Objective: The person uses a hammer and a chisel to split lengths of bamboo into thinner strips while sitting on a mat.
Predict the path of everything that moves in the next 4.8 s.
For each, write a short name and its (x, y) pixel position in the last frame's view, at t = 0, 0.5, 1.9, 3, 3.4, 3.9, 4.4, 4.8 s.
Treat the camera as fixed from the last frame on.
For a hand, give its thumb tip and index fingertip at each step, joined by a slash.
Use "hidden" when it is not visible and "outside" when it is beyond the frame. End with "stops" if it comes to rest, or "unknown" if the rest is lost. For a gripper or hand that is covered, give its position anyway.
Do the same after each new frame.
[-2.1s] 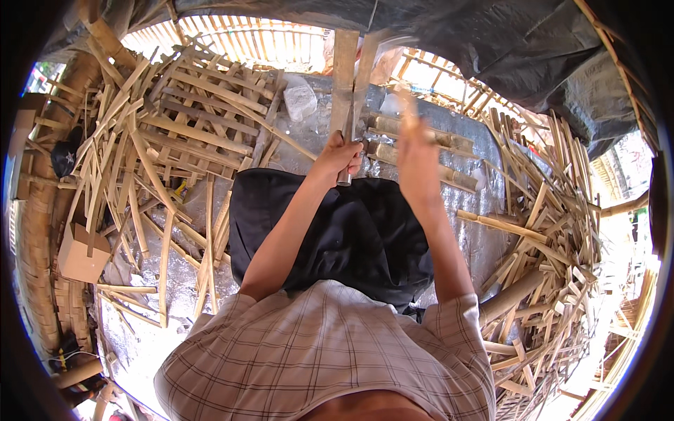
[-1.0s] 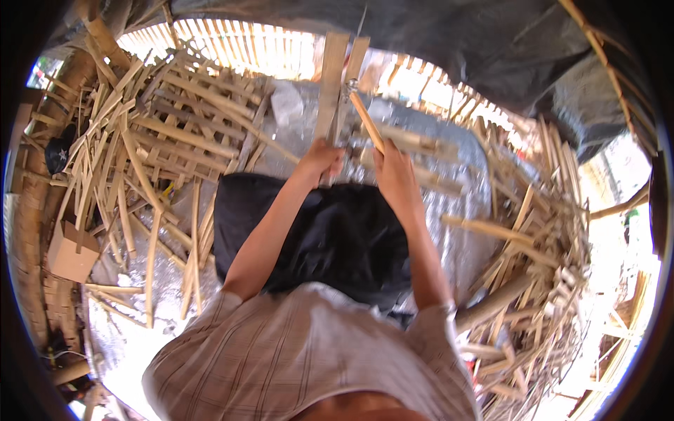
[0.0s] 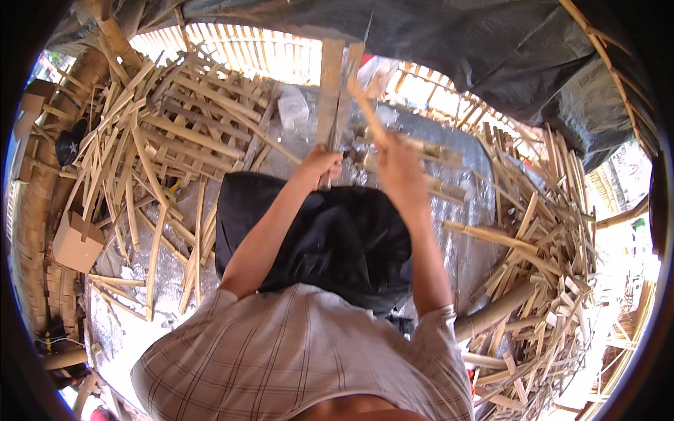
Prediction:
wooden-handled hammer: (368, 112) (374, 115) (364, 158) (385, 199) (391, 200) (392, 199) (384, 199) (380, 199)
steel chisel-like knife: (331, 145) (321, 142) (302, 146) (294, 184) (288, 184) (279, 185) (289, 181) (298, 177)
wide bamboo slat: (332, 95) (323, 93) (302, 96) (287, 143) (265, 174) (270, 161) (286, 187) (283, 189)
left hand: (343, 156)/(333, 153) (335, 154)/(322, 152) (315, 152)/(309, 152) (304, 196)/(290, 203) (305, 197)/(296, 202) (302, 197)/(292, 206) (301, 195)/(295, 201) (299, 207)/(296, 211)
right hand: (378, 142)/(387, 136) (387, 145)/(396, 147) (369, 175)/(375, 178) (378, 214)/(383, 217) (386, 215)/(391, 218) (387, 215)/(393, 219) (381, 213)/(386, 218) (377, 212)/(382, 217)

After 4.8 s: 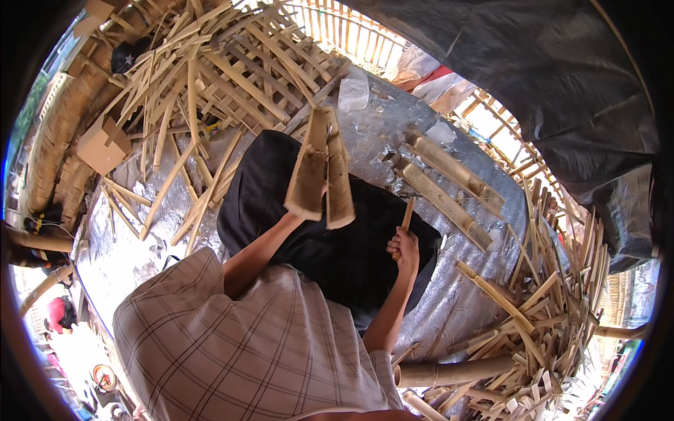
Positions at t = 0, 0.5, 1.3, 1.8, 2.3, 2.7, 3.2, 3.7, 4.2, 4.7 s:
wooden-handled hammer: (408, 215) (410, 214) (410, 215) (411, 216) (410, 216) (407, 215) (386, 207) (430, 227) (433, 233) (433, 211)
steel chisel-like knife: (334, 159) (347, 159) (318, 140) (293, 156) (346, 162) (335, 163) (319, 163) (317, 189) (314, 180) (310, 171)
wide bamboo slat: (317, 166) (393, 105) (340, 99) (307, 109) (391, 120) (373, 118) (342, 121) (326, 223) (314, 194) (343, 157)
left hand: (325, 189)/(321, 191) (348, 180)/(341, 181) (322, 157)/(315, 154) (294, 179)/(291, 169) (333, 180)/(329, 167) (321, 185)/(322, 172) (310, 174)/(305, 162) (303, 183)/(301, 177) (294, 189)/(296, 179) (306, 177)/(309, 165)
right hand: (398, 226)/(401, 233) (398, 225)/(401, 232) (402, 227)/(403, 234) (404, 227)/(406, 234) (402, 227)/(403, 234) (401, 226)/(402, 233) (378, 230)/(377, 238) (407, 240)/(397, 247) (400, 242)/(400, 248) (394, 227)/(396, 232)

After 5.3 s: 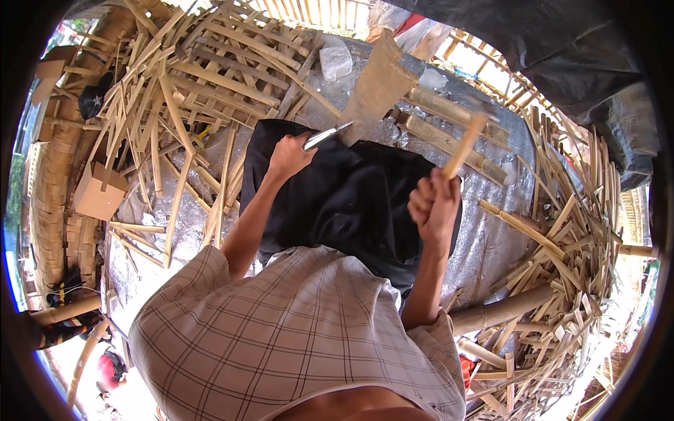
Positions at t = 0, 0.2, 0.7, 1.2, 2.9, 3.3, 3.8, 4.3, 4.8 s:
wooden-handled hammer: (464, 145) (384, 158) (366, 143) (466, 104) (411, 165) (402, 172) (426, 145) (406, 131) (416, 143)
steel chisel-like knife: (321, 137) (312, 125) (314, 135) (320, 143) (334, 114) (322, 92) (353, 123) (353, 141) (357, 147)
wide bamboo slat: (376, 88) (324, 72) (299, 104) (347, 116) (356, 81) (337, 61) (373, 80) (361, 88) (363, 92)
left hand: (314, 149)/(312, 137) (310, 140)/(306, 134) (314, 146)/(311, 133) (320, 149)/(319, 137) (323, 129)/(308, 124) (321, 113)/(306, 113) (352, 145)/(338, 141) (357, 161)/(344, 163) (360, 164)/(349, 168)
right hand: (434, 173)/(434, 182) (389, 195)/(396, 202) (372, 186)/(378, 191) (435, 149)/(439, 159) (402, 179)/(406, 184) (391, 189)/(395, 193) (419, 167)/(419, 180) (415, 158)/(423, 161) (424, 167)/(431, 167)

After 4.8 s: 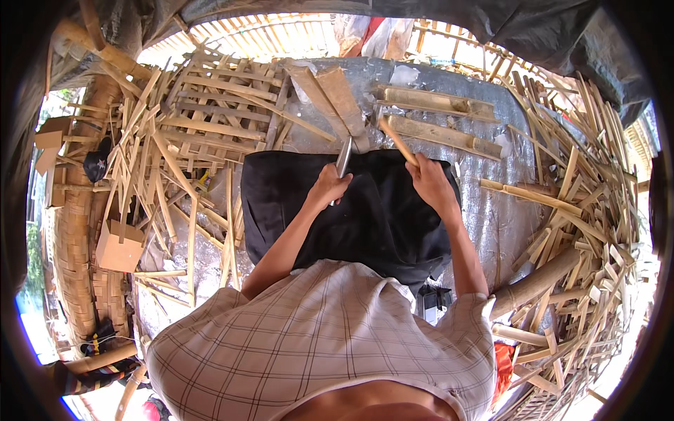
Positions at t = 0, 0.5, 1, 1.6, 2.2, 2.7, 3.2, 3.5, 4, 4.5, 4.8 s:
wooden-handled hammer: (397, 140) (402, 131) (417, 95) (401, 111) (397, 156) (401, 137) (403, 134) (392, 134) (389, 136) (387, 117) (388, 141)
steel chisel-like knife: (344, 158) (347, 157) (350, 164) (354, 156) (355, 159) (356, 154) (357, 155) (357, 152) (355, 157) (353, 164) (351, 165)
wide bamboo slat: (337, 105) (333, 102) (333, 113) (343, 94) (330, 100) (339, 88) (345, 81) (347, 78) (336, 86) (323, 129) (320, 136)
left hand: (351, 174)/(341, 180) (350, 175)/(341, 180) (351, 181)/(340, 185) (354, 175)/(345, 180) (353, 179)/(349, 183) (352, 178)/(350, 179) (352, 177)/(347, 179) (350, 176)/(348, 179) (349, 180)/(348, 179) (347, 187)/(346, 185) (346, 185)/(343, 183)
right hand: (410, 162)/(418, 160) (409, 156)/(418, 150) (417, 134)/(426, 133) (406, 150)/(412, 145) (404, 169)/(408, 164) (405, 159)/(409, 153) (405, 154)/(410, 155) (400, 155)/(405, 152) (399, 158)/(402, 152) (399, 149)/(403, 139) (403, 159)/(406, 153)

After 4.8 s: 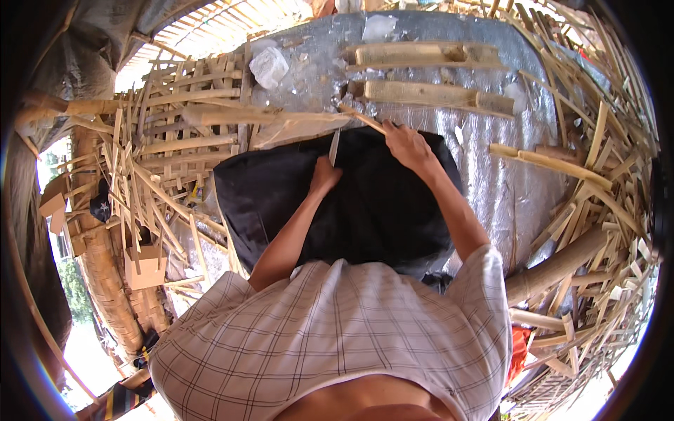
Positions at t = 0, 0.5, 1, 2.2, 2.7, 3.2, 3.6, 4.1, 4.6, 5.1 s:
wooden-handled hammer: (362, 118) (356, 80) (361, 88) (371, 89) (368, 122) (372, 128) (375, 132) stops
steel chisel-like knife: (334, 147) (334, 145) (333, 145) (332, 132) (327, 161) (332, 155) (320, 163) stops
wide bamboo slat: (290, 126) (293, 107) (299, 98) (240, 109) (240, 109) (240, 109) (240, 109) (254, 95) (228, 147) (232, 165)
narrow bamboo strip: hidden hidden hidden (323, 197) (311, 191) (289, 187) (299, 58) (356, 86) (316, 99) (295, 116)
left hand: (336, 167)/(334, 163) (338, 167)/(334, 166) (338, 165)/(335, 165) (351, 158)/(348, 154) (358, 155)/(352, 167) (356, 164)/(350, 167) (288, 102)/(289, 103) (287, 89)/(286, 87) (286, 151)/(294, 133) (299, 163)/(303, 140)
right hand: (388, 133)/(391, 124) (384, 116)/(385, 103) (384, 124)/(385, 116) (378, 118)/(386, 115) (369, 145)/(364, 127) (319, 127)/(312, 122) (362, 99)/(369, 92) (366, 116)/(367, 108) (331, 123)/(333, 114) (310, 153)/(312, 139)

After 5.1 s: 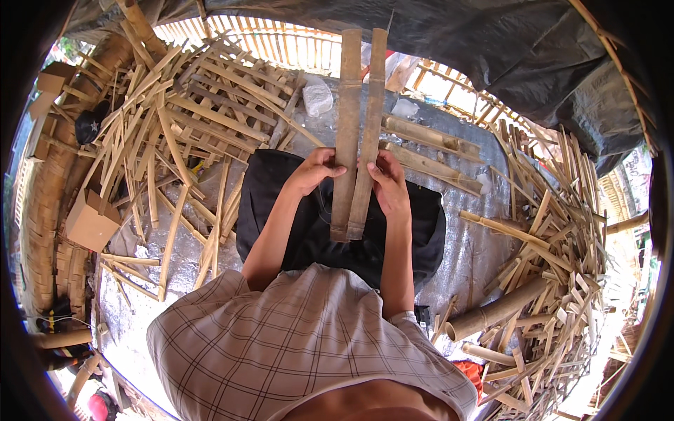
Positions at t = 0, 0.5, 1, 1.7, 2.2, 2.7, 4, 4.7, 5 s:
steel chisel-like knife: (348, 184) (348, 184) (348, 184) (348, 184) (348, 184) (348, 184) (318, 115) (380, 81) (396, 97)
wide bamboo slat: (348, 135) (344, 131) (381, 150) (437, 197) (360, 143) (372, 81) (403, 106) (408, 100) (401, 105)
narrow bamboo strip: (370, 135) (365, 132) (390, 159) hidden hidden hidden hidden hidden hidden
left hand: (347, 172)/(352, 158) (343, 172)/(347, 159) (361, 189)/(365, 179) (391, 221)/(395, 215) (343, 188)/(349, 179) (346, 139)/(340, 125) (308, 150)/(307, 124) (362, 93)/(373, 121) (382, 101)/(392, 133)
right hand: (370, 164)/(372, 156) (365, 166)/(367, 157) (384, 188)/(388, 179) (550, 306)/(548, 294) (391, 159)/(396, 150) (367, 108)/(372, 103) (380, 124)/(386, 121) stops

